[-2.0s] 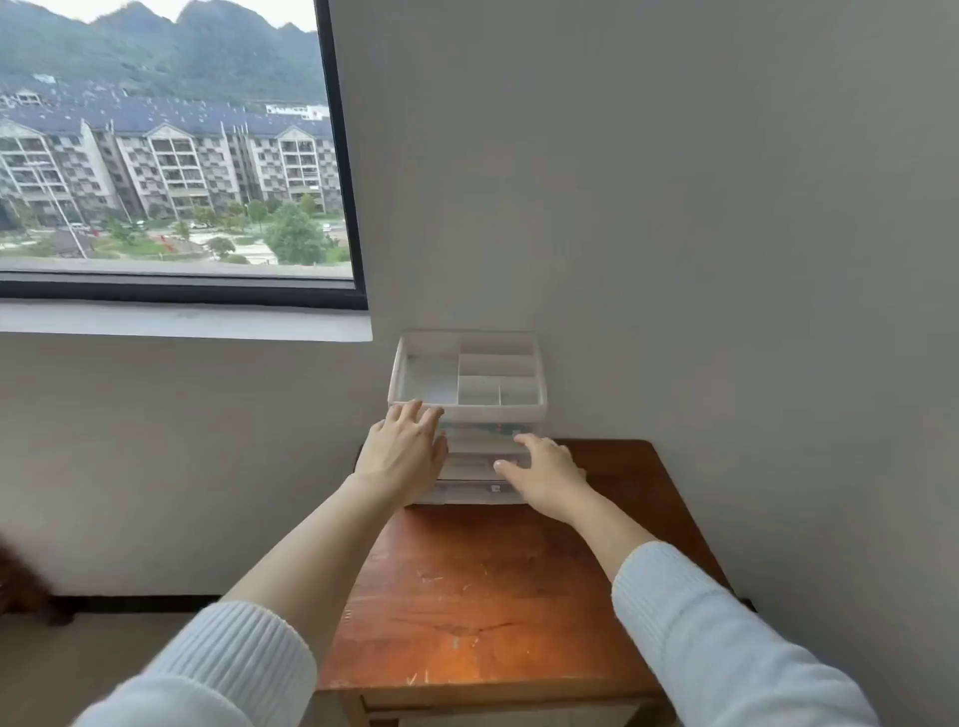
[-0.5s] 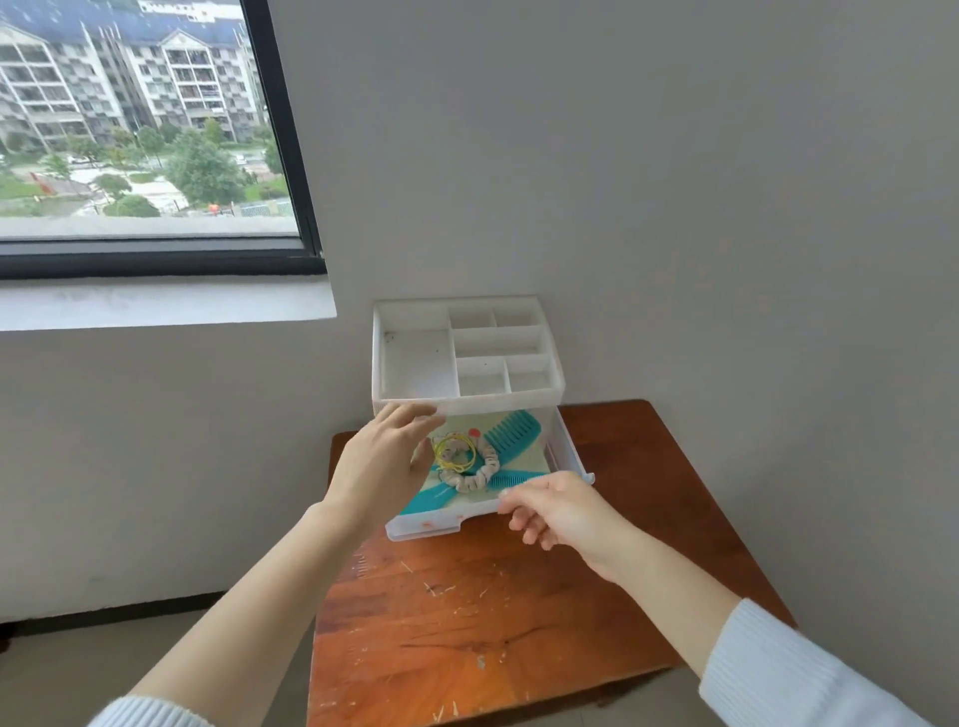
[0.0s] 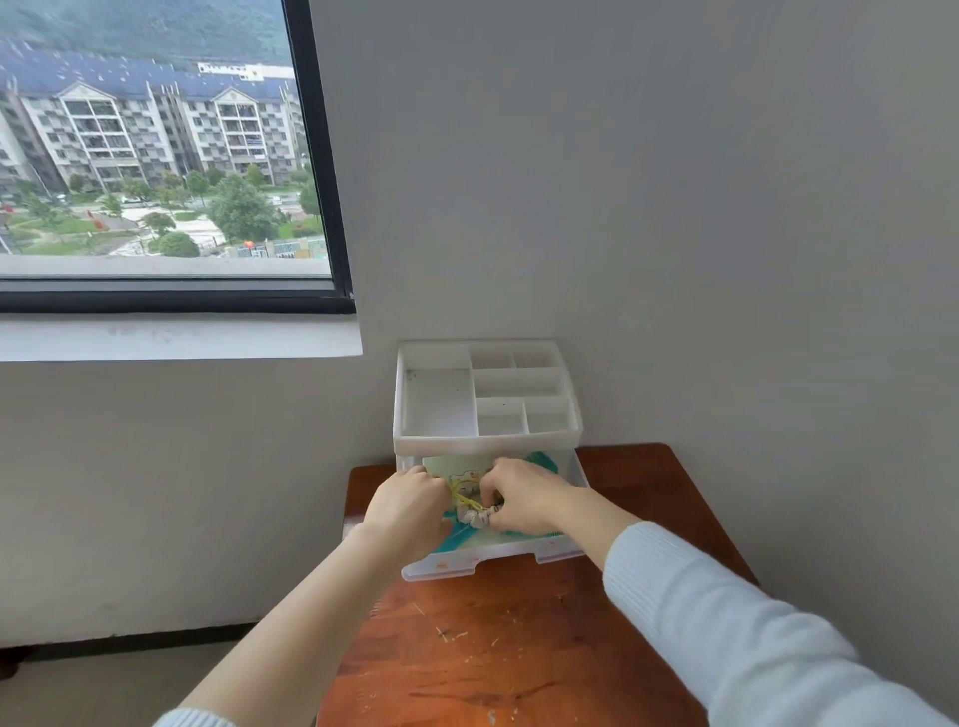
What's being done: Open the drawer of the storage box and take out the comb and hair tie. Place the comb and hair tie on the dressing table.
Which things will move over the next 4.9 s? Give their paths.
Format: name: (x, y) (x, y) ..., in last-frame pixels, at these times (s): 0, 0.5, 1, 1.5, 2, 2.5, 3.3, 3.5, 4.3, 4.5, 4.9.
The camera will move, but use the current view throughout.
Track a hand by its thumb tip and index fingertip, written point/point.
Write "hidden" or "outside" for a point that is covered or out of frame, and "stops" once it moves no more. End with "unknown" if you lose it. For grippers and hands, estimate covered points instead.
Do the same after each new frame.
pair of teal combs: (462, 528) (512, 503) (513, 485) (424, 547) hidden hidden hidden hidden hidden hidden hidden
bunch of beige and yellow hair ties: (474, 502) (527, 446) (540, 439) (489, 463) outside hidden hidden hidden hidden hidden hidden
left hand: (453, 512)/(449, 493) (480, 517)/(478, 486) (463, 479)/(472, 469) (351, 584)/(349, 582) unknown
right hand: (485, 520)/(488, 514) (534, 448)/(538, 450) (545, 434)/(551, 436) (494, 458)/(502, 461) outside unknown

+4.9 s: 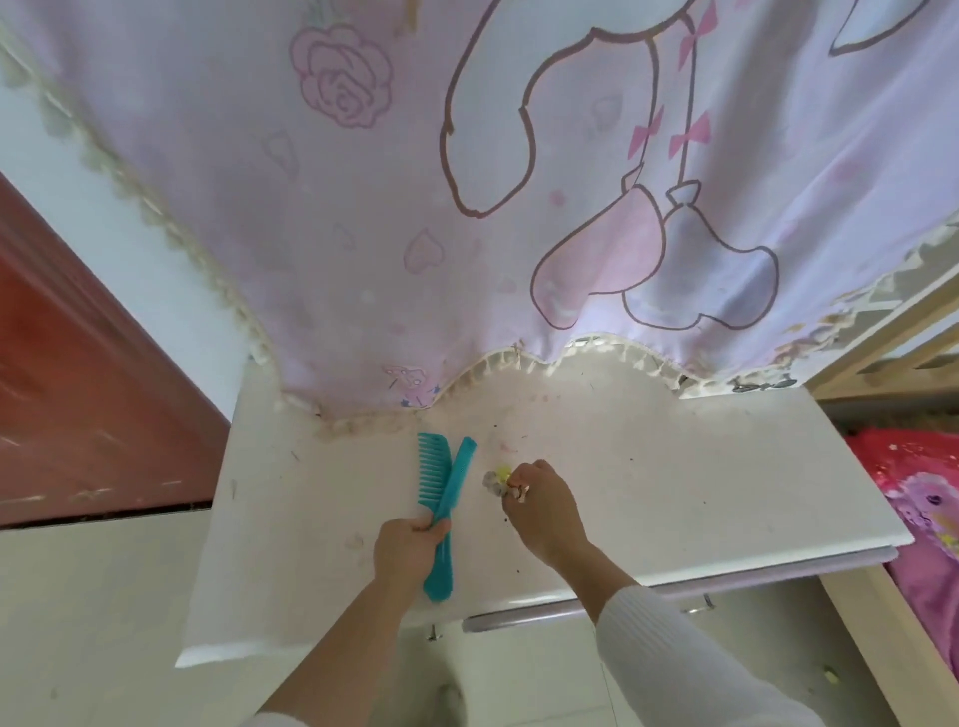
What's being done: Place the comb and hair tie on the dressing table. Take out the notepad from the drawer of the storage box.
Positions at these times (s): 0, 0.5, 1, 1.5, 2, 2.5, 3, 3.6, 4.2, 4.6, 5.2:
bunch of beige and yellow hair ties: (502, 483) (486, 493) (481, 508) (441, 624) hidden hidden hidden hidden hidden hidden hidden
left hand: (448, 520)/(444, 528) (408, 519)/(408, 515) (420, 509)/(412, 499) outside unknown
right hand: (512, 492)/(509, 492) (489, 517)/(485, 503) (492, 532)/(497, 501) outside unknown

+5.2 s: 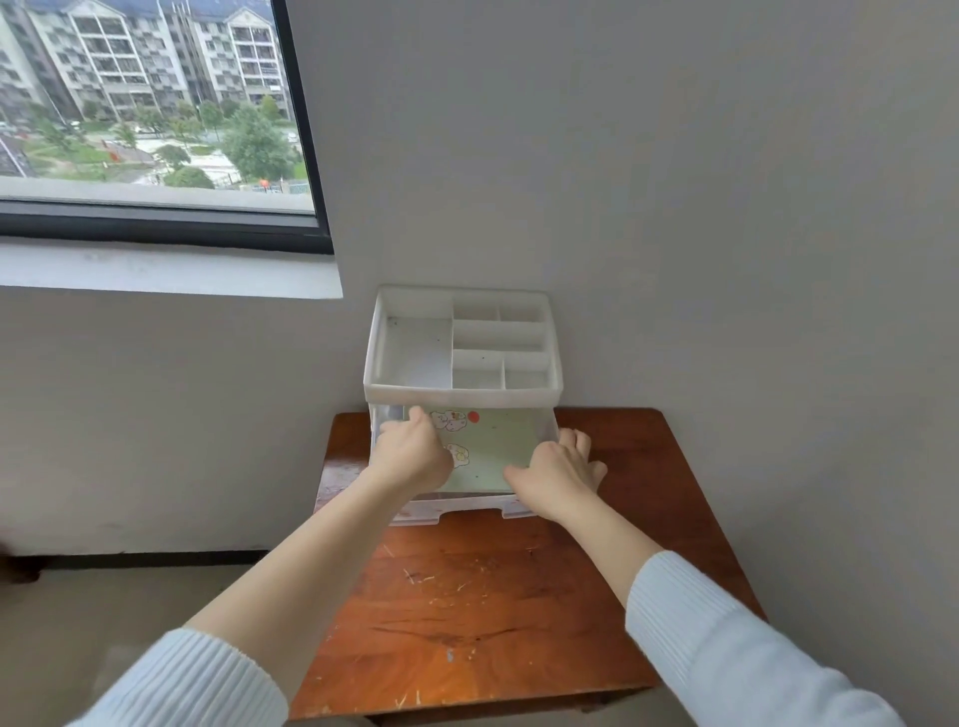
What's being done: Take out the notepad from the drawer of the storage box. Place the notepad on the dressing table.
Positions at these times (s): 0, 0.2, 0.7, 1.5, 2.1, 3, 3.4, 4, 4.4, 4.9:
green cartoon notepad: (479, 451) (477, 448) (466, 437) (481, 480) (456, 459) hidden hidden hidden hidden hidden
left hand: (434, 449)/(417, 429) (414, 439)/(413, 420) (408, 440)/(392, 422) (417, 495)/(426, 479) (390, 472)/(396, 458) unknown
right hand: (511, 464)/(536, 457) (517, 460)/(539, 455) (544, 437)/(549, 461) (544, 505)/(533, 487) (517, 472)/(500, 456) unknown

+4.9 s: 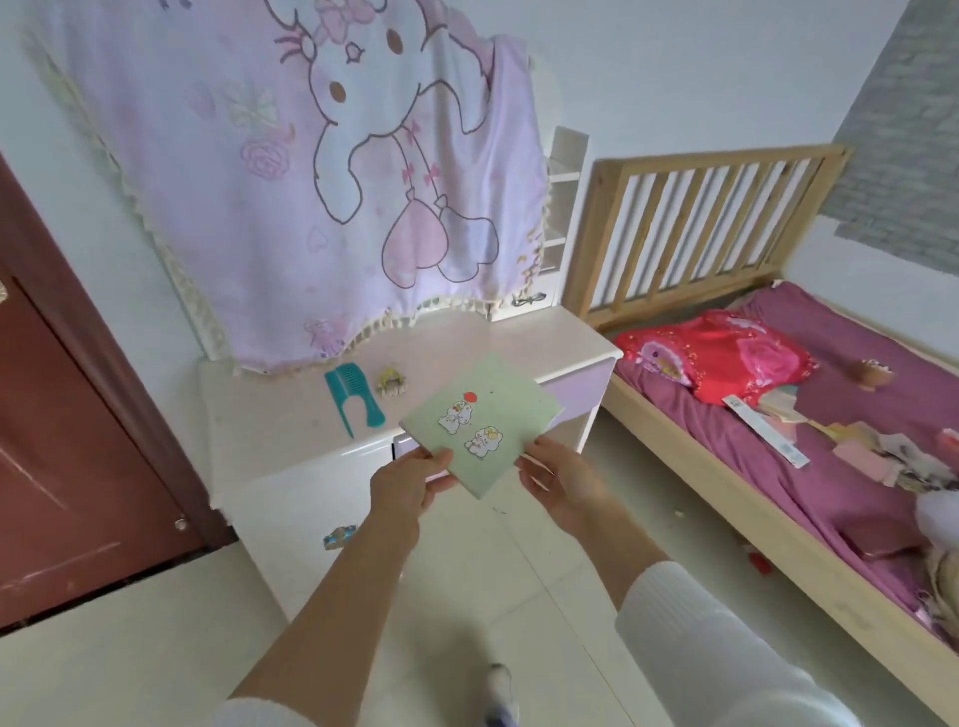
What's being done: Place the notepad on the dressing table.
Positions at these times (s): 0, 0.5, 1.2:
green cartoon notepad: (481, 423) (460, 357) (449, 355)
left hand: (453, 458)/(444, 445) (436, 384)/(430, 379) (442, 378)/(435, 379)
right hand: (523, 451)/(523, 440) (489, 370)/(480, 363) (479, 363)/(467, 354)

